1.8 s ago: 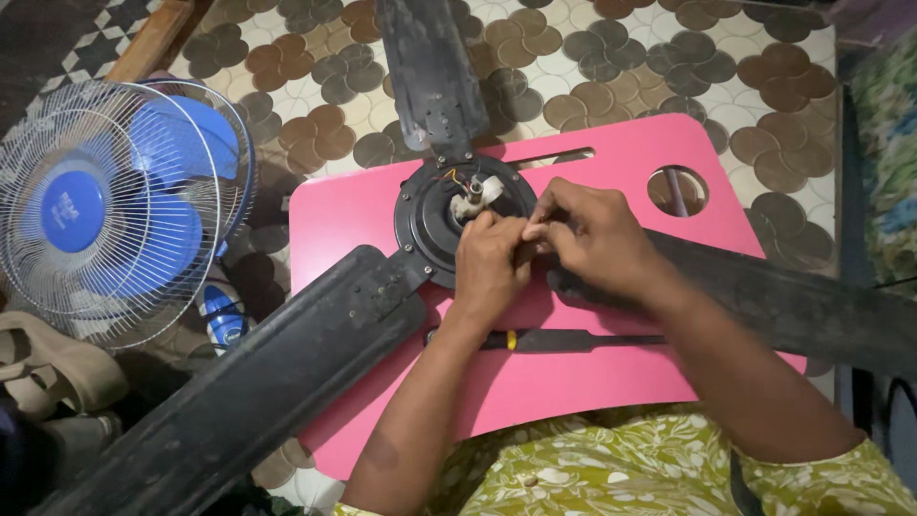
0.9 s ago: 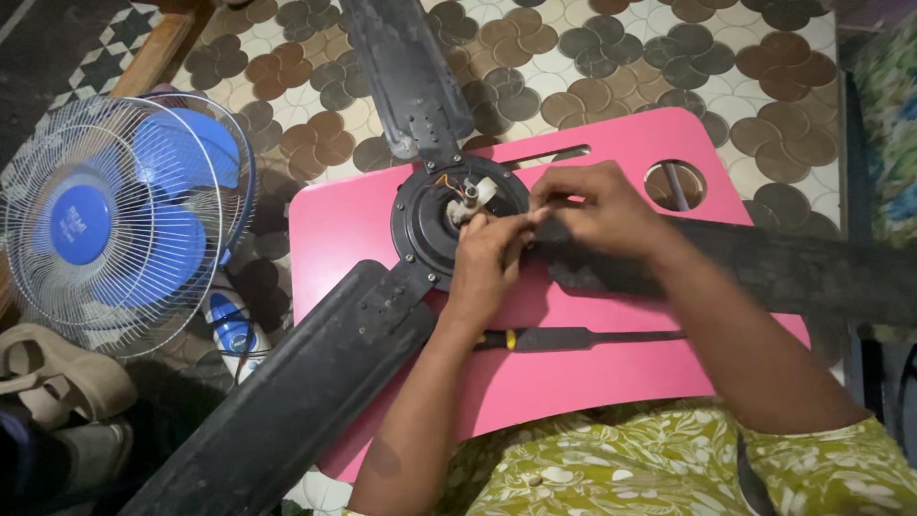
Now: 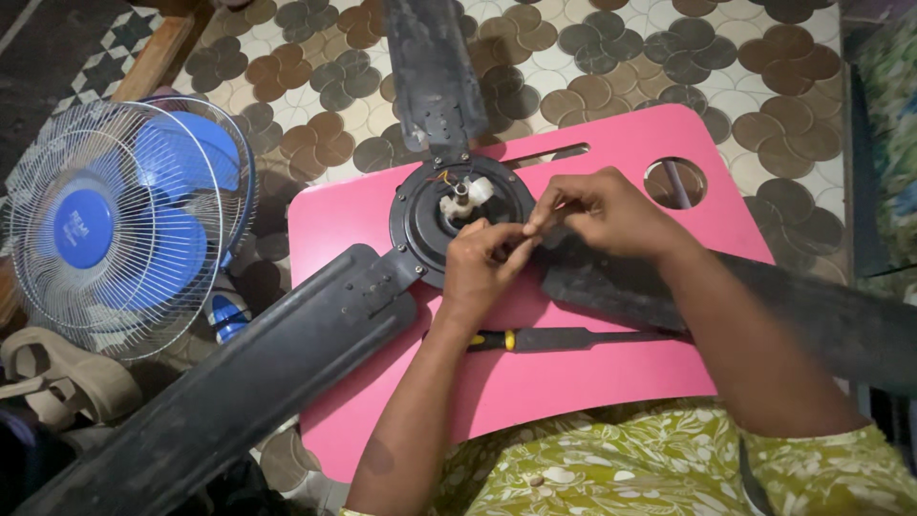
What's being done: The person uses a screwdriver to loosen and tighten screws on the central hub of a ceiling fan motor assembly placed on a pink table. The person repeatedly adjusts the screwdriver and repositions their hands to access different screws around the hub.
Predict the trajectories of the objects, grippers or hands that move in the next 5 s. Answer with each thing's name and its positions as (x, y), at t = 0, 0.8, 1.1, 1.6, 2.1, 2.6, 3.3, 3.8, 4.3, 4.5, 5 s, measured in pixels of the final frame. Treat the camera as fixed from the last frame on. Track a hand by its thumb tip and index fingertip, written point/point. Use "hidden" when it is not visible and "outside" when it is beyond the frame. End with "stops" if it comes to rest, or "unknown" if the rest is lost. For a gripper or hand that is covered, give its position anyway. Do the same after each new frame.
black and yellow screwdriver: (552, 340) (552, 340) (532, 345) (543, 349) (684, 201) (649, 144) (611, 144) (609, 135) (607, 115) (606, 114) (594, 124)
thin metal rod: hidden (501, 303) (508, 311) (520, 325) stops
left hand: (534, 242)/(526, 229) (435, 197)/(447, 184) (409, 190)/(414, 176) (454, 205)/(449, 190) (458, 212)/(446, 192) (466, 222)/(451, 193) stops
right hand: (565, 220)/(541, 219) (528, 320)/(508, 295) (511, 368)/(517, 339) (571, 362)/(571, 341) (647, 265)/(640, 245) (589, 183)/(586, 181) (562, 190)/(565, 177) (567, 183)/(557, 178) (568, 167)/(556, 162) (566, 167)/(551, 163) (553, 181)/(541, 176)

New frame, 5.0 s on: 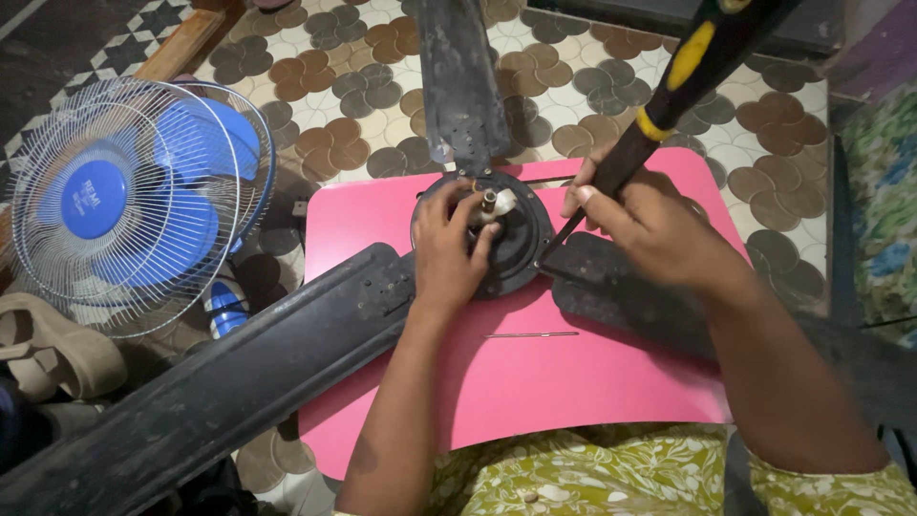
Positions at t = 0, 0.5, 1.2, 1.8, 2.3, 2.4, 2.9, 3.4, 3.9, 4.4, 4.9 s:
black and yellow screwdriver: (638, 142) (639, 174) (578, 168) (634, 148) (637, 144) (637, 143) (694, 167) (652, 145) (633, 144) (673, 146) (666, 149)
left hand: (494, 227)/(480, 193) (554, 265)/(561, 231) (552, 253)/(548, 240) (544, 259)/(554, 245) (550, 262)/(545, 244) (552, 264)/(545, 247) (549, 275)/(549, 259) (549, 260)/(546, 244) (489, 210)/(495, 191) stops
right hand: (587, 193)/(575, 188) (583, 217)/(576, 217) (553, 218)/(554, 211) (668, 52)/(715, 13) (652, 26)/(662, 106) (638, 32)/(646, 92) (744, 142)/(742, 121) (666, 55)/(689, 46) (653, 31)/(645, 95) (713, 46)/(753, 34) (708, 47)/(735, 43)

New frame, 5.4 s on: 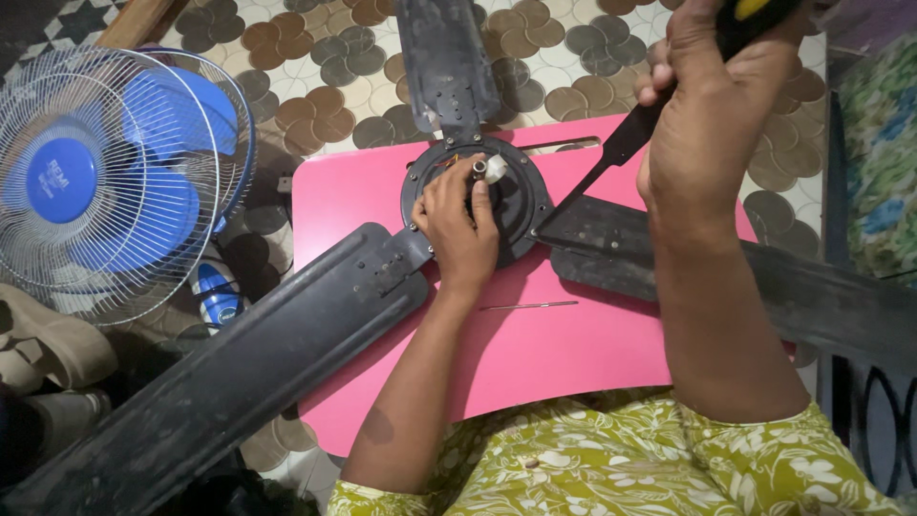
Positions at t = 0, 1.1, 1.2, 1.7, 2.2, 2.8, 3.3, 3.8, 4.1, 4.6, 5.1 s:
black and yellow screwdriver: (655, 110) (653, 139) (650, 147) (644, 121) (595, 104) (641, 94) (634, 86) (648, 91) (646, 105) (622, 79) (698, 77)
right hand: outside (696, 58)/(680, 89) (701, 67)/(682, 88) (638, 66)/(648, 80) (600, 83)/(595, 108) outside outside outside outside/(690, 15) outside outside/(782, 14)

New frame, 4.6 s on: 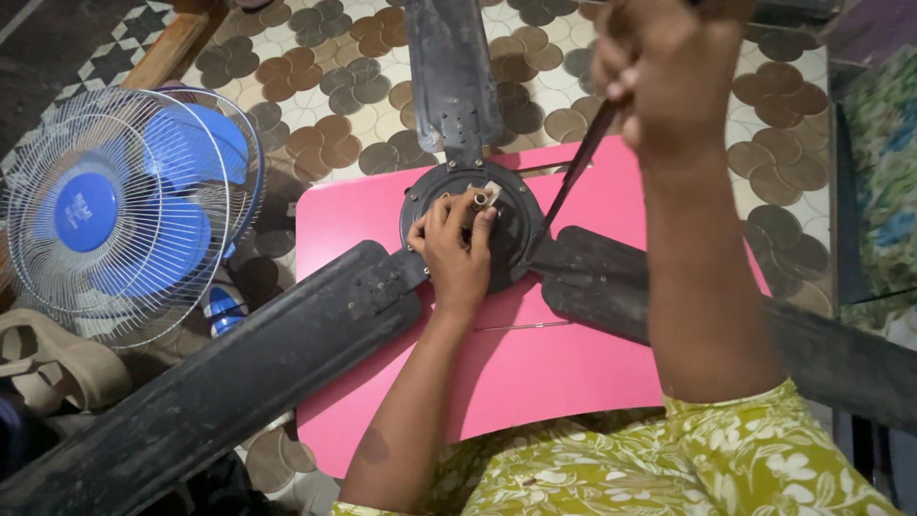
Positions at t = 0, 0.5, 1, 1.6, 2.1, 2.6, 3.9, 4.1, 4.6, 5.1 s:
black and yellow screwdriver: (609, 107) (686, 101) (654, 112) (626, 113) (600, 131) (620, 150) (654, 153) (653, 146) (633, 156) (622, 149)
right hand: outside/(634, 8) outside/(765, 42) outside outside/(665, 5) outside (592, 48)/(643, 55) (722, 100)/(732, 75) (732, 76)/(736, 60) (689, 107)/(700, 75) (660, 118)/(676, 85)

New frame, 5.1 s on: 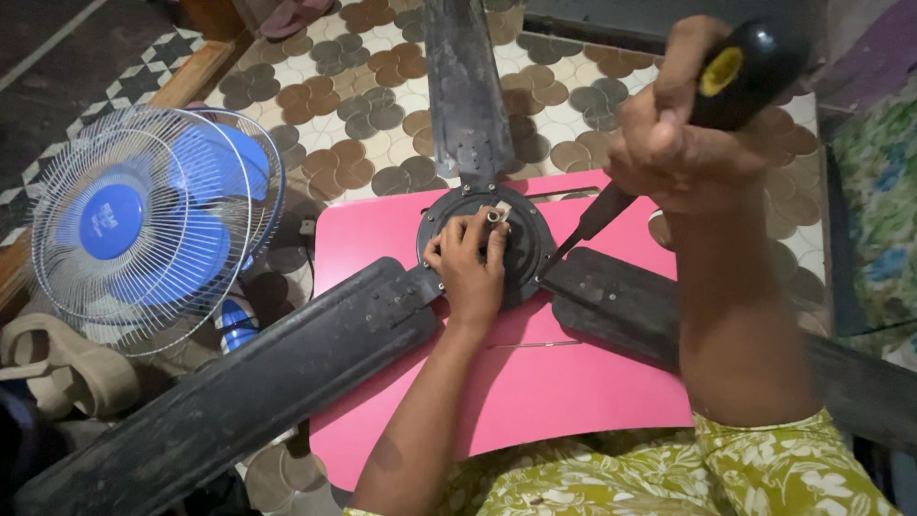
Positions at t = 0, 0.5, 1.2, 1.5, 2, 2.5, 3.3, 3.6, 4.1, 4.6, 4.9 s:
black and yellow screwdriver: (638, 175) (628, 213) (637, 163) (652, 162) (645, 163) (631, 166) (623, 162) (620, 164) (616, 168) (631, 219) (596, 200)
right hand: (673, 148)/(687, 119) (659, 245)/(674, 196) (652, 133)/(665, 102) (673, 49)/(713, 49) (681, 10)/(709, 23) (661, 7)/(677, 42) (661, 12)/(660, 61) (659, 26)/(650, 60) (672, 36)/(646, 76) (746, 197)/(654, 171) (619, 235)/(557, 131)

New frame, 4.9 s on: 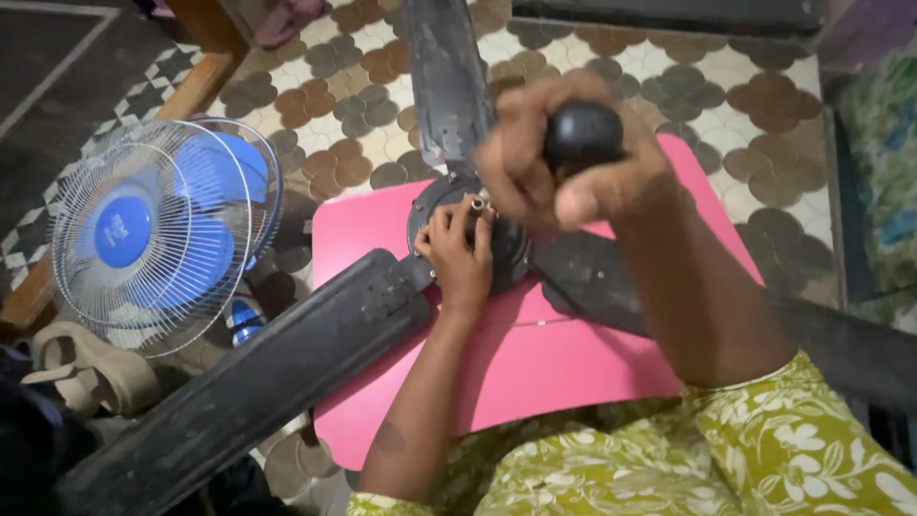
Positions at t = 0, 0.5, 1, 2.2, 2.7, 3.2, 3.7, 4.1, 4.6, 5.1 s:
black and yellow screwdriver: (559, 179) (582, 148) (583, 151) (601, 137) (589, 116) (610, 121) (594, 130) (590, 129) (595, 170) (595, 165)
right hand: (585, 213)/(515, 113) outside (537, 138)/(600, 101) (643, 77)/(586, 40) (631, 27)/(609, 16) outside (585, 12)/(619, 16) (574, 11)/(606, 15) (581, 106)/(620, 97) (701, 113)/(673, 43)

